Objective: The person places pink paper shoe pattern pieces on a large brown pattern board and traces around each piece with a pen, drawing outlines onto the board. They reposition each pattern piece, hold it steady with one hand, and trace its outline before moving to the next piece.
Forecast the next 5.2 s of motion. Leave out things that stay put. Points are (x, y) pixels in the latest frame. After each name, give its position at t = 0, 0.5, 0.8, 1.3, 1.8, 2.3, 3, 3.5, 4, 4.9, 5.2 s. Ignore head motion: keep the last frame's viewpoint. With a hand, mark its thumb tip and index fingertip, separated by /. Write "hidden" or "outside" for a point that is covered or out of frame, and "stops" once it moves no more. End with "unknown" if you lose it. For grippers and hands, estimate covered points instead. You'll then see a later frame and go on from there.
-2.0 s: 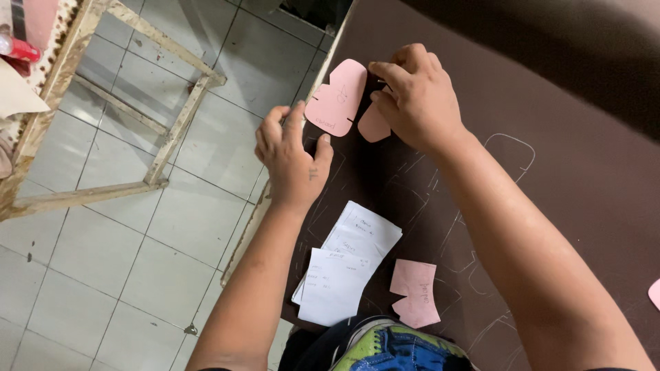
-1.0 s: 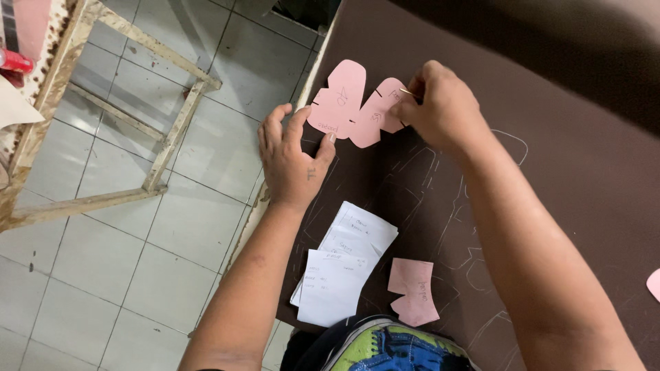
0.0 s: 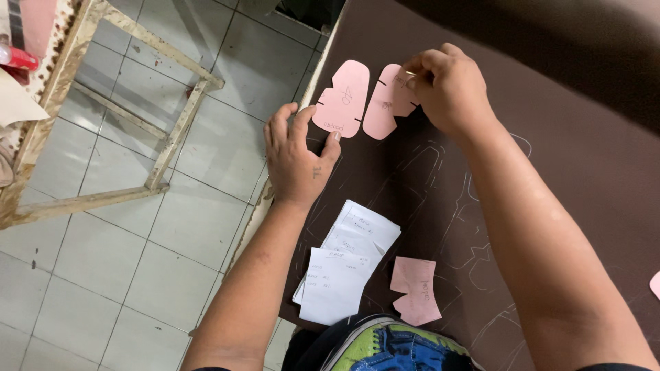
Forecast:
pink notched pattern piece marked 39: (387, 101) (387, 101) (387, 101) (388, 100) (389, 98) (394, 97) (393, 96) (396, 95) (390, 93) (488, 83) (488, 83)
thin gold marking pen: (410, 74) (412, 74) (411, 72) (413, 71) (417, 68) (390, 147) (396, 146) (380, 160) hidden hidden hidden
left hand: (334, 135)/(311, 109) (335, 133)/(312, 107) (335, 134)/(326, 111) (342, 135)/(327, 113) (342, 136)/(327, 113) (348, 138)/(327, 113) (355, 135)/(326, 108) (348, 135)/(331, 109) (355, 138)/(335, 108) (328, 135)/(316, 115) (330, 135)/(323, 112)
right hand: (412, 80)/(408, 70) (411, 83)/(409, 70) (414, 81)/(408, 68) (412, 79)/(409, 67) (419, 77)/(412, 65) (378, 145)/(384, 122) (379, 137)/(399, 116) (372, 151)/(375, 135) (393, 114)/(412, 67) (516, 229)/(537, 219) (520, 267)/(541, 256)

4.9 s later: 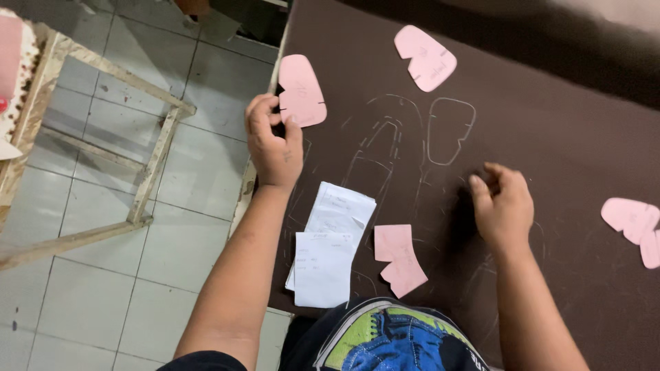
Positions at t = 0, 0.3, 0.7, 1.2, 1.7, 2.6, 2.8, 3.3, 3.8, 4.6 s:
pink notched pattern piece marked 40: (301, 92) (305, 93) (309, 99) (459, 198) (515, 208) (501, 149) stops
thin gold marking pen: hidden hidden hidden hidden hidden (533, 160) (532, 160) (527, 163) (529, 165) (520, 163)
left hand: (292, 119)/(277, 101) (294, 119)/(284, 98) (299, 120)/(286, 95) (429, 191)/(440, 170) (497, 189)/(521, 189) (464, 165)/(477, 155) (473, 171)/(478, 158) (469, 167)/(477, 160) (476, 172)/(480, 157) (479, 178)/(489, 171)
right hand: (473, 179)/(489, 167) (485, 214)/(500, 200) (488, 218)/(505, 202) (511, 225)/(515, 205) (533, 190)/(503, 191) (510, 161)/(518, 156) (509, 160)/(518, 157) stops

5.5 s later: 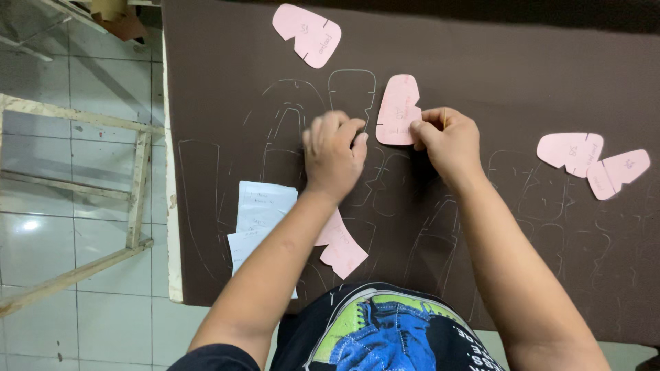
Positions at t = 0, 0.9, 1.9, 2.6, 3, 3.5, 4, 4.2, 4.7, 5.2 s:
pink notched pattern piece marked 40: (398, 110) (393, 112) (392, 111) (391, 111) (390, 102) (387, 103) (387, 108) (390, 107) stops
thin gold marking pen: hidden (431, 123) (426, 128) (415, 87) (369, 112) hidden hidden hidden (411, 95) (422, 112)
left hand: (366, 140)/(361, 125) (372, 142)/(371, 130) (374, 141)/(371, 129) (390, 159)/(390, 133) (387, 172)/(387, 152) (388, 168)/(385, 137) (389, 156)/(386, 132) (393, 145)/(391, 134) (392, 140)/(395, 125) (385, 137)/(392, 132)
right hand: (416, 125)/(416, 124) (408, 124)/(413, 123) (408, 124)/(414, 117) (418, 92)/(414, 93) (368, 116)/(370, 118) (375, 116)/(379, 116) (379, 79)/(383, 79) (389, 73)/(391, 72) (416, 92)/(420, 90) (420, 111)/(422, 110)

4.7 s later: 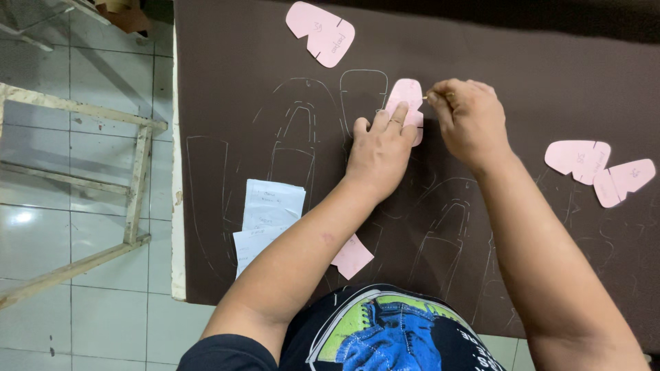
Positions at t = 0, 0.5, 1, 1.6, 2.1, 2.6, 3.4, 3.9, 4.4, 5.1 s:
pink notched pattern piece marked 40: (404, 108) (407, 112) (407, 113) (408, 113) (404, 113) (409, 117) (455, 122) (454, 124) stops
thin gold marking pen: (426, 98) (436, 115) (435, 126) hidden hidden (432, 76) (488, 120) (497, 110) stops
left hand: (403, 142)/(407, 128) (397, 139)/(404, 134) (390, 133)/(403, 132) (386, 123)/(399, 125) (387, 136)/(399, 99) (393, 145)/(393, 94) (431, 150)/(432, 104) (432, 152)/(436, 106) stops
right hand: (431, 95)/(434, 94) (434, 114)/(436, 113) (435, 128)/(436, 125) (406, 150)/(407, 145) (419, 113)/(421, 105) (421, 93)/(430, 81) (475, 133)/(487, 104) (469, 134)/(481, 102) stops

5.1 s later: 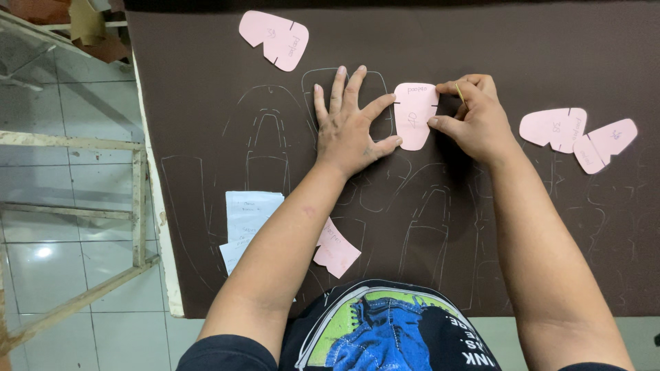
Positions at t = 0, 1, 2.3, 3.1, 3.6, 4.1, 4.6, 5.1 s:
pink notched pattern piece marked 40: (416, 115) (418, 115) (419, 113) (414, 102) (405, 107) (411, 107) (415, 107) (417, 111)
thin gold marking pen: (460, 93) (459, 108) (482, 111) (400, 131) (417, 120) (434, 109) (451, 97) (452, 104)
left hand: (399, 144)/(394, 99) (404, 149)/(403, 111) (405, 148)/(408, 115) (416, 172)/(407, 148) (419, 157)/(415, 139) (416, 152)/(416, 139) (416, 151)/(418, 133) (402, 141)/(420, 134)
right hand: (433, 123)/(440, 90) (461, 121)/(462, 101) (473, 124)/(461, 114) (400, 122)/(402, 124) (405, 94)/(405, 91) (413, 74)/(417, 73) (448, 95)/(450, 92) (450, 102)/(453, 100)

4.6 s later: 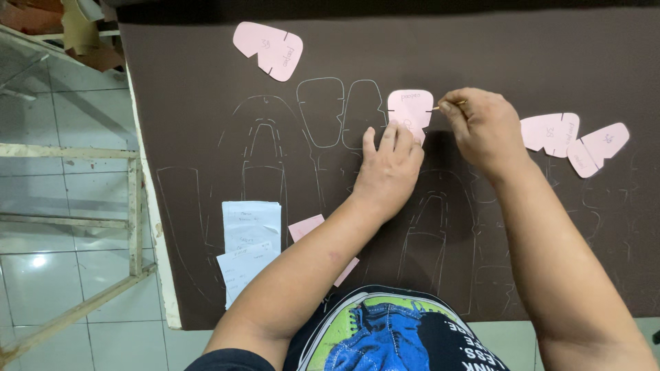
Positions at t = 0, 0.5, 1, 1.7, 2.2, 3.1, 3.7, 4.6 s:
pink notched pattern piece marked 40: (410, 115) (412, 120) (411, 121) (412, 123) (411, 123) (357, 211) stops
thin gold marking pen: (445, 106) (446, 113) (432, 132) (413, 160) (430, 149) (461, 129) (439, 123) (392, 139)
left hand: (412, 159)/(413, 141) (398, 150)/(416, 142) (394, 146)/(405, 144) (391, 142)/(405, 141) (383, 134)/(401, 116) (336, 193)/(333, 196) (331, 200)/(331, 199) (329, 198)/(329, 198)
right hand: (443, 104)/(444, 101) (445, 111)/(448, 108) (425, 130)/(431, 127) (413, 163)/(417, 157) (438, 144)/(430, 141) (456, 126)/(442, 126) (429, 120)/(423, 113) (384, 138)/(377, 131)

